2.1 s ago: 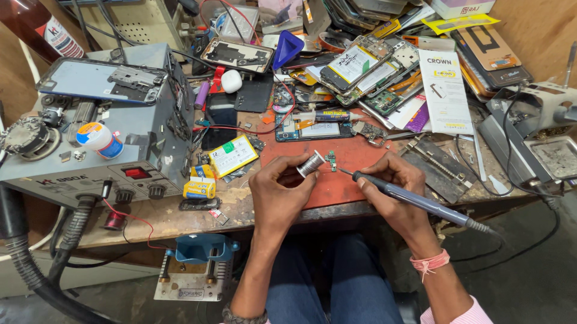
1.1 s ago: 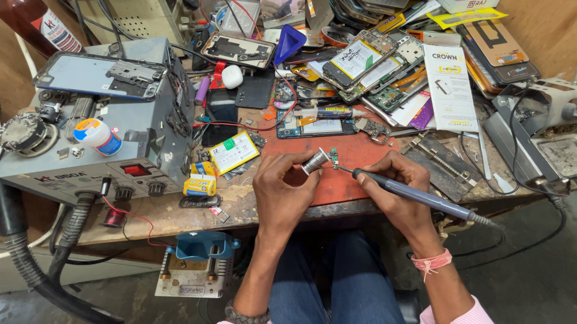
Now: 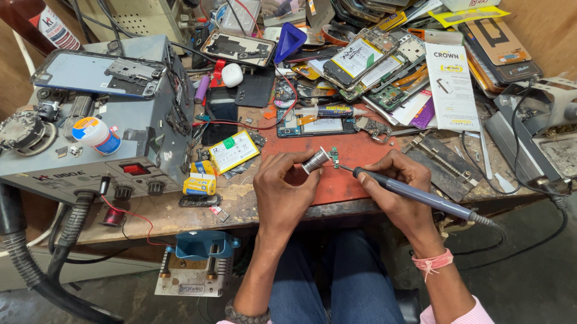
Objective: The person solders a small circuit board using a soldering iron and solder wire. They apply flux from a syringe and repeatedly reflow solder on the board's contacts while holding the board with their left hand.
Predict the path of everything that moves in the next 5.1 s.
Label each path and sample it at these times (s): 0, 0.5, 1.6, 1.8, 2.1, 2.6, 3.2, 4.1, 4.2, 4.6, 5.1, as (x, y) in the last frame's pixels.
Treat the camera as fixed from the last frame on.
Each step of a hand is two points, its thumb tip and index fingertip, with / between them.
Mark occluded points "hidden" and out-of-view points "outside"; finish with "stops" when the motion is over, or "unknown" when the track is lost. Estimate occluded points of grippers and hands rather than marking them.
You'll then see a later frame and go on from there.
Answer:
spool of solder wire: (316, 161) (316, 161) (316, 161) (316, 161) (316, 161) (313, 159) (305, 152) (297, 156) stops
left hand: (318, 168)/(310, 152) (319, 168)/(311, 154) (318, 169)/(310, 154) (319, 170)/(311, 154) (319, 169)/(311, 153) (316, 168)/(308, 151) (317, 170)/(305, 147) (270, 111)/(267, 105) (243, 111)/(243, 107) (207, 102)/(210, 99) (208, 105)/(212, 101)
right hand: (362, 174)/(369, 175) (360, 173)/(368, 175) (360, 173)/(369, 175) (360, 173)/(369, 175) (360, 173)/(368, 175) (361, 172)/(369, 173) (372, 164)/(378, 163) (376, 161)/(383, 149) (376, 161)/(383, 151) (376, 159)/(379, 146) (378, 157)/(380, 143)

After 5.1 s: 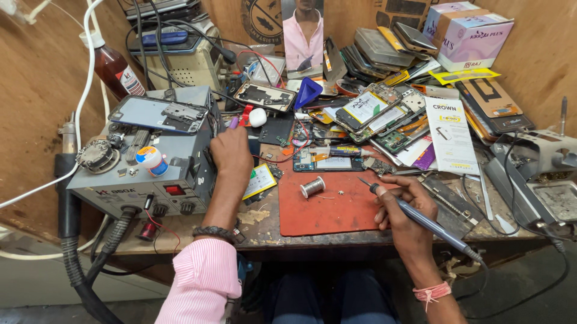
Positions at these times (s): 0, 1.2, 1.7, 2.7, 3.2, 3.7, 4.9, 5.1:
blue-grey soldering iron: (420, 219) (417, 217) (418, 218) (415, 223) outside outside outside outside
blue circuit board with thin strip: hidden (358, 208) (358, 210) (343, 188) stops
left hand: (238, 143)/(242, 140) (342, 196)/(336, 190) (273, 145)/(271, 132) (327, 200)/(328, 179) (329, 199)/(316, 165) stops
right hand: (381, 190)/(383, 179) (388, 181)/(385, 175) (388, 183)/(384, 176) (374, 199)/(373, 194) outside/(575, 207) (556, 183)/(560, 186) (561, 183)/(566, 203) (554, 183)/(573, 186)

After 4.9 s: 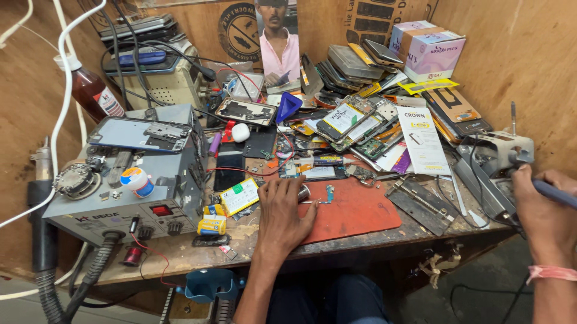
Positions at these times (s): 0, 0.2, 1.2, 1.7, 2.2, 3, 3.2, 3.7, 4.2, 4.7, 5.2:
blue-grey soldering iron: (552, 192) (550, 198) (556, 197) (549, 199) (552, 195) (391, 216) (401, 213) (403, 215) (400, 216) (398, 215) (372, 215)
spool of solder wire: (303, 192) (302, 192) (302, 192) (303, 194) (304, 194) (300, 194) (293, 188) (295, 190) (297, 192) (295, 184) (317, 196)
left hand: (315, 204)/(302, 175) (315, 204)/(301, 174) (314, 204)/(300, 175) (316, 205)/(302, 177) (315, 205)/(303, 179) (308, 197)/(302, 179) (308, 200)/(313, 186) (296, 194)/(295, 171) (305, 194)/(297, 184) (305, 186)/(291, 175) (315, 204)/(315, 189)
right hand: (521, 179)/(528, 196) (515, 178)/(532, 180) (516, 180)/(525, 180) (516, 188)/(529, 183) (555, 195)/(552, 200) (350, 198)/(350, 194) (363, 191)/(360, 189) (363, 198)/(359, 202) (361, 197)/(361, 198) (359, 196)/(357, 198) (334, 206)/(336, 193)

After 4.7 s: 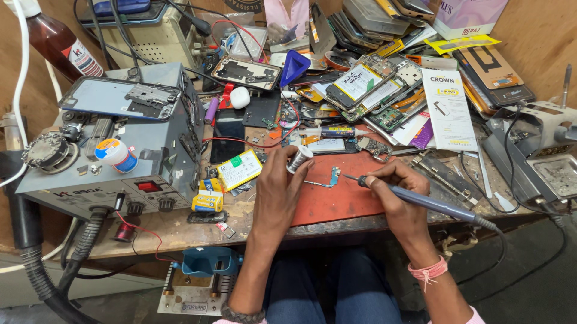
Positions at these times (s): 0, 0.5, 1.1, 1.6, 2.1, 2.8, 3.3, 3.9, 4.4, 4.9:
blue-grey soldering iron: (417, 199) (386, 198) (398, 203) (407, 211) (407, 209) (407, 207) (408, 204) (408, 206) (393, 220) (400, 213)
spool of solder wire: (299, 159) (323, 174) (313, 167) (297, 163) (298, 165) stops
left hand: (310, 163)/(295, 150) (321, 184)/(322, 167) (316, 176)/(311, 166) (305, 171)/(295, 167) (321, 182)/(299, 167) (322, 183)/(299, 168) stops
right hand: (371, 176)/(369, 178) (342, 186)/(346, 171) (358, 174)/(359, 172) (362, 196)/(362, 188) (357, 198)/(361, 194) (358, 197)/(362, 193) (359, 195)/(363, 190) (360, 196)/(364, 191) (353, 200)/(360, 193) (357, 198)/(361, 192)

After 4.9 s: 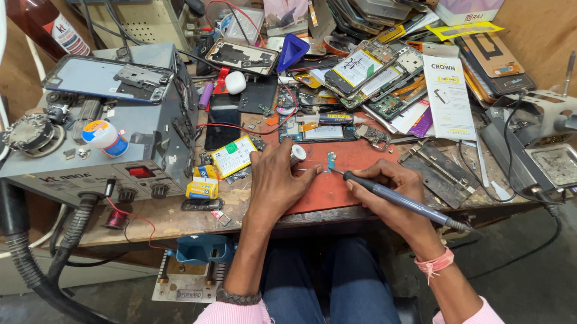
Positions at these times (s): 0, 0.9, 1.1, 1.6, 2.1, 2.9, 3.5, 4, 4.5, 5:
blue-grey soldering iron: (397, 199) (401, 201) (400, 198) (404, 194) (402, 196) (416, 189) stops
flux syringe with yellow and navy label: (331, 118) (331, 118) (331, 118) (331, 118) (331, 118) (336, 115) (296, 112) (292, 136) (297, 144) (299, 144)
left hand: (320, 171)/(298, 157) (319, 171)/(296, 158) (321, 171)/(297, 158) (322, 170)/(298, 158) (321, 170)/(299, 157) (323, 124)/(319, 100) (285, 127)/(265, 107) (297, 135)/(252, 93) (289, 130)/(265, 100) (295, 133)/(272, 101)
right hand: (354, 184)/(358, 178) (354, 187)/(357, 181) (354, 184)/(357, 179) (355, 180)/(358, 177) (354, 182)/(357, 176) (378, 154)/(380, 146) (378, 154)/(379, 145) (377, 156)/(376, 148) (373, 160)/(378, 153) (371, 163)/(374, 156)

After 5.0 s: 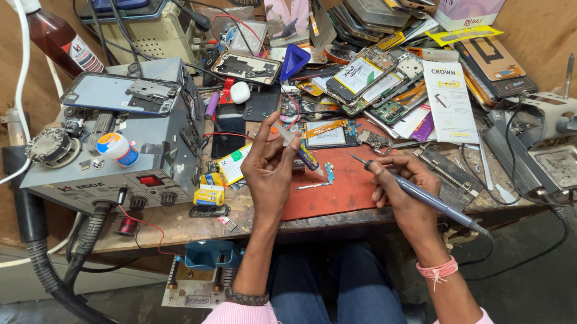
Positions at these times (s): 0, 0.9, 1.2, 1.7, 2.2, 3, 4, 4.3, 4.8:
blue-grey soldering iron: (418, 194) (420, 194) (421, 194) (421, 194) (421, 194) (421, 194) (411, 203) (407, 202) (406, 201)
flux syringe with yellow and navy label: (302, 152) (303, 152) (304, 153) (304, 154) (304, 154) (293, 148) (262, 117) stops
left hand: (298, 141)/(276, 111) (300, 142)/(276, 113) (300, 143)/(277, 113) (301, 144)/(278, 114) (301, 146)/(278, 116) (285, 137)/(254, 115) (310, 167)/(306, 158) (321, 182)/(322, 173) (319, 190)/(321, 169)
right hand: (374, 169)/(376, 163) (376, 167)/(381, 163) (377, 167)/(382, 163) (377, 167)/(383, 164) (377, 167)/(384, 163) (378, 166)/(384, 163) (365, 190)/(366, 183) (361, 192)/(367, 187) (359, 191)/(364, 188)

